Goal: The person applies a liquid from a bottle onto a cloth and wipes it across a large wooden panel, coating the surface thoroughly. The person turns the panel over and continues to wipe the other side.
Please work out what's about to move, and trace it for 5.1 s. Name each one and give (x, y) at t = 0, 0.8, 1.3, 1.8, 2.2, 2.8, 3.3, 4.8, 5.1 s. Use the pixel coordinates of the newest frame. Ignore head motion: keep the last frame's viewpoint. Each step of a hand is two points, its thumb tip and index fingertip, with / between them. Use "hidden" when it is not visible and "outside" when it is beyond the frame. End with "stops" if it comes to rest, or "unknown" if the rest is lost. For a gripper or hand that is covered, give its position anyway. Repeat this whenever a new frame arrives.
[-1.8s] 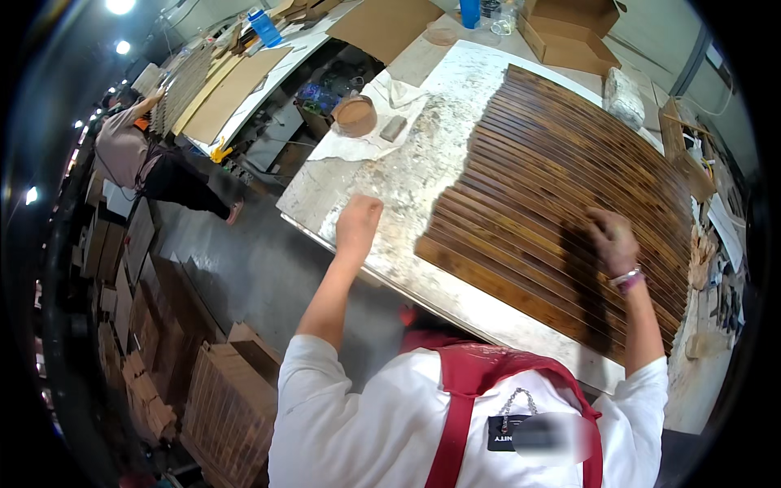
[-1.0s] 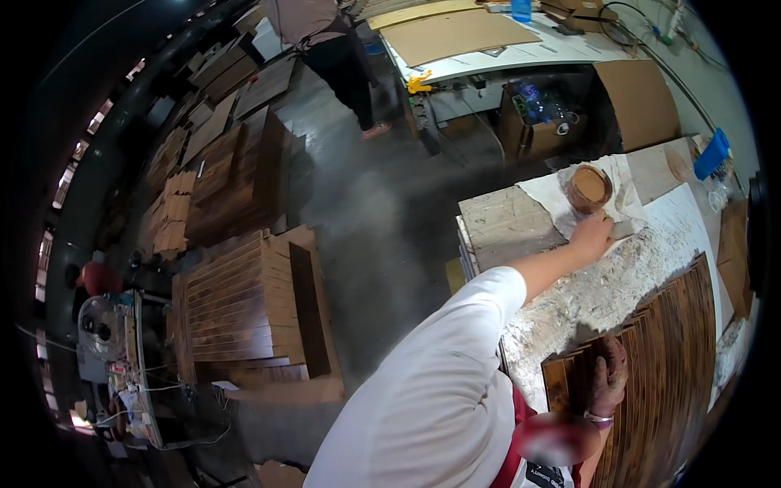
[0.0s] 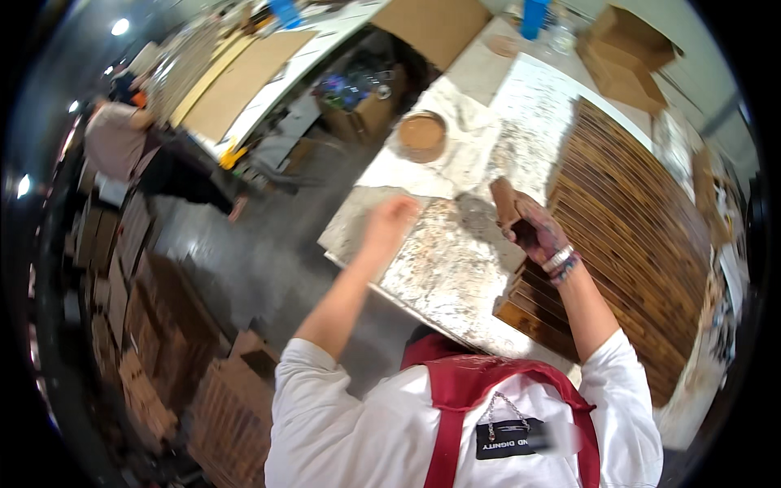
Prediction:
rectangular sanding sponge: (504, 201) (464, 146) (426, 116) (442, 131) (445, 131) (446, 131) (441, 129) (446, 133) (426, 119)
flat wooden stick: hidden (416, 140) (403, 121) (399, 114) (423, 128) (420, 128) (426, 133) (420, 129) (413, 127)
left hand: (411, 210)/(416, 209) (402, 117)/(397, 120) (383, 111)/(381, 118) (375, 109)/(376, 115) (401, 135)/(398, 140) (399, 136)/(396, 143) (407, 143)/(406, 148) (408, 126)/(402, 126) (403, 127)/(398, 133)
right hand: (522, 202)/(506, 197) (469, 150)/(472, 140) (427, 119)/(439, 117) (450, 122)/(444, 130) (458, 128)/(447, 133) (459, 130)/(449, 137) (452, 128)/(442, 132) (460, 129)/(454, 135) (431, 122)/(439, 115)

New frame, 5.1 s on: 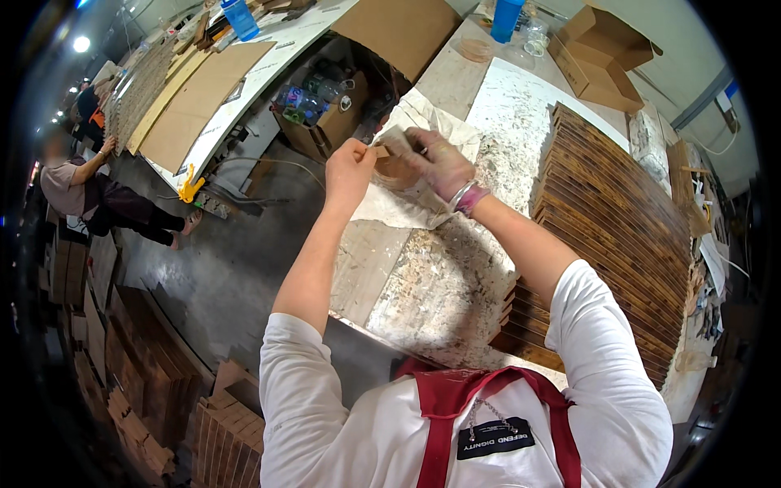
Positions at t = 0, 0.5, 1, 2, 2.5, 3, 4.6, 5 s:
rectangular sanding sponge: (398, 143) (415, 138) (411, 160) (418, 150) (419, 156) (393, 133) (448, 136) (531, 197)
flat wooden stick: (382, 151) (381, 159) (394, 156) (395, 155) (384, 152) hidden (395, 167) (393, 158)
left hand: (371, 151)/(365, 158) (363, 164)/(356, 168) (379, 148)/(369, 152) (374, 170)/(371, 178) (366, 159)/(367, 168) (392, 173)/(386, 172) (385, 160)/(379, 158) (401, 167)/(398, 167)
right hand: (404, 146)/(410, 135) (426, 137)/(418, 139) (419, 161)/(416, 157) (429, 143)/(422, 148) (432, 153)/(420, 155) (397, 134)/(400, 130) (469, 145)/(444, 145) (551, 213)/(519, 204)

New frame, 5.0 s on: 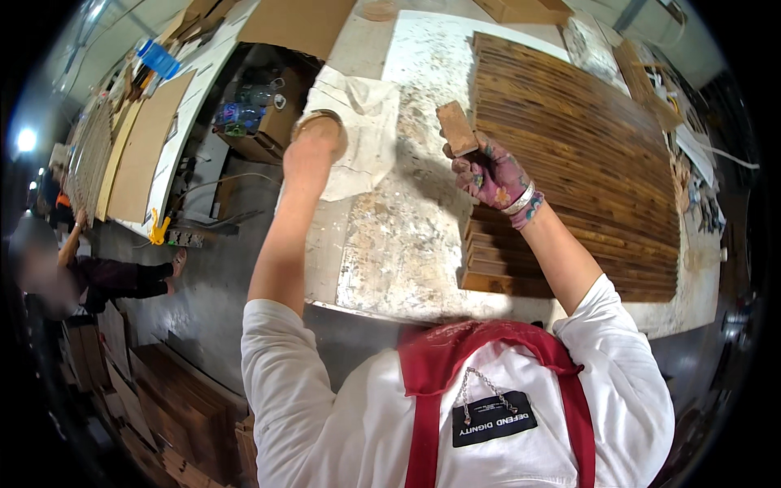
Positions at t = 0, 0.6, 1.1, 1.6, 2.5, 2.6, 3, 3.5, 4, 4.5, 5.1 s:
rectangular sanding sponge: (456, 128) (554, 189) (570, 247) (523, 259) (526, 252) (506, 251) (559, 229) (484, 202) (529, 167) (518, 179) (572, 235)
flat wooden stick: (316, 138) (304, 125) stops
left hand: (323, 145)/(322, 145) (335, 163)/(325, 164) (464, 280)/(454, 264) (464, 279)/(452, 268) (469, 279)/(452, 277) (469, 279)/(452, 278) (469, 278)/(455, 244) (467, 280)/(455, 242) (463, 281)/(454, 242) (455, 280)/(449, 240) (457, 279)/(450, 239)
right hand: (481, 137)/(447, 139) (569, 202)/(547, 197) (584, 261)/(568, 244) (526, 270)/(537, 247) (524, 270)/(529, 241) (510, 275)/(513, 245) (556, 247)/(567, 226) (498, 214)/(497, 194) (523, 182)/(527, 168) (532, 201)/(531, 193) (574, 251)/(578, 239)

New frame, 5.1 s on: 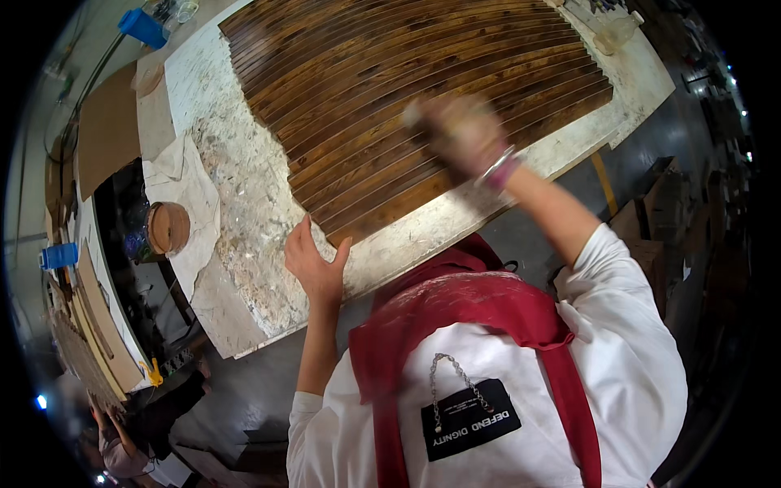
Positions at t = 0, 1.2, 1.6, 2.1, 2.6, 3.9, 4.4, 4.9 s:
rectangular sanding sponge: (416, 116) (414, 165) (469, 138) (520, 74) (467, 38) (532, 19) (478, 52) (471, 127)
left hand: (347, 241)/(307, 216) (440, 246)/(438, 206) (434, 248)/(433, 206) (473, 235)/(469, 188) (470, 216)/(475, 185) stops
right hand: (433, 129)/(426, 115) (451, 162)/(441, 140) (509, 127)/(504, 107) (528, 81)/(525, 71) (461, 57)/(454, 41) (527, 24)/(525, 25) (499, 62)/(493, 59) (497, 117)/(486, 103)

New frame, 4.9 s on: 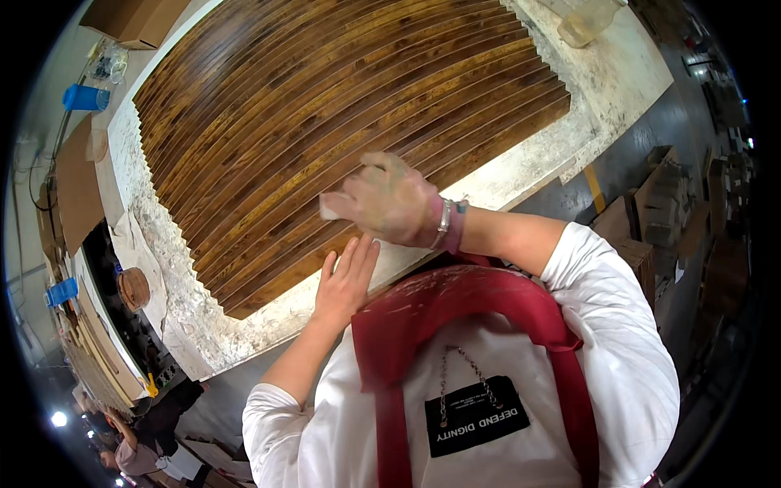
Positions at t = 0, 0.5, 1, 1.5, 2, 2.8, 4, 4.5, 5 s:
rectangular sanding sponge: (332, 206) (509, 98) (563, 80) (526, 72) (454, 96) (504, 10) (558, 52) (309, 90) (481, 4)
stained beige rag: outside outside outside outside outside outside (33, 149) (249, 197) (252, 204)
left hand: (364, 274)/(371, 244) (381, 286)/(370, 242) (434, 255)/(430, 201) (420, 255)/(418, 206) (416, 258)/(418, 211) (419, 235)/(432, 193) unknown
right hand: (368, 184)/(355, 168) (513, 116)/(514, 93) (559, 89)/(558, 82) (538, 82)/(536, 87) (470, 79)/(467, 82) (503, 16)/(510, 25) (547, 28)/(541, 8) (325, 83)/(320, 85) (482, 1)/(500, 22)

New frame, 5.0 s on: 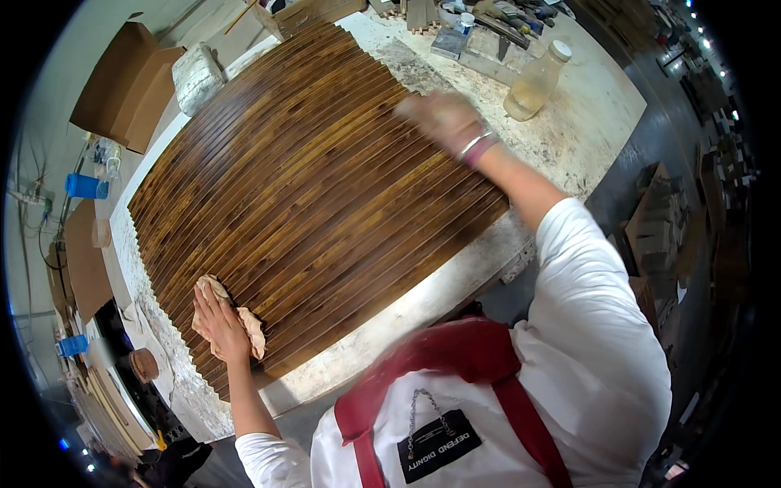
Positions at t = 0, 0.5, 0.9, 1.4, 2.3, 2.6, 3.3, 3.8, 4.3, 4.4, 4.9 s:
rectangular sanding sponge: (408, 109) (371, 110) (257, 176) (413, 74) (385, 56) (372, 77) (203, 237) (310, 91) (385, 57) (408, 57) (341, 65)
stained beige rag: (232, 318) (221, 321) (218, 311) (219, 307) (220, 307) (218, 311) (220, 309) (197, 265) (197, 264) (200, 262) (197, 269)
left hand: (222, 301)/(206, 283) (198, 306)/(186, 282) (200, 285)/(182, 269) (197, 284)/(179, 269) (199, 284)/(182, 267) (196, 289)/(179, 272) (200, 285)/(182, 267) (179, 238)/(166, 224) (181, 235)/(167, 219) (184, 233)/(170, 217) (180, 240)/(167, 225)
right hand: (404, 109)/(432, 121) (374, 121)/(366, 119) (266, 170)/(264, 172) (391, 83)/(402, 84) (352, 74)/(364, 73) (363, 85)/(375, 82) (213, 215)/(213, 218) (316, 99)/(316, 100) (385, 63)/(396, 59) (401, 58)/(408, 52) (343, 70)/(341, 69)

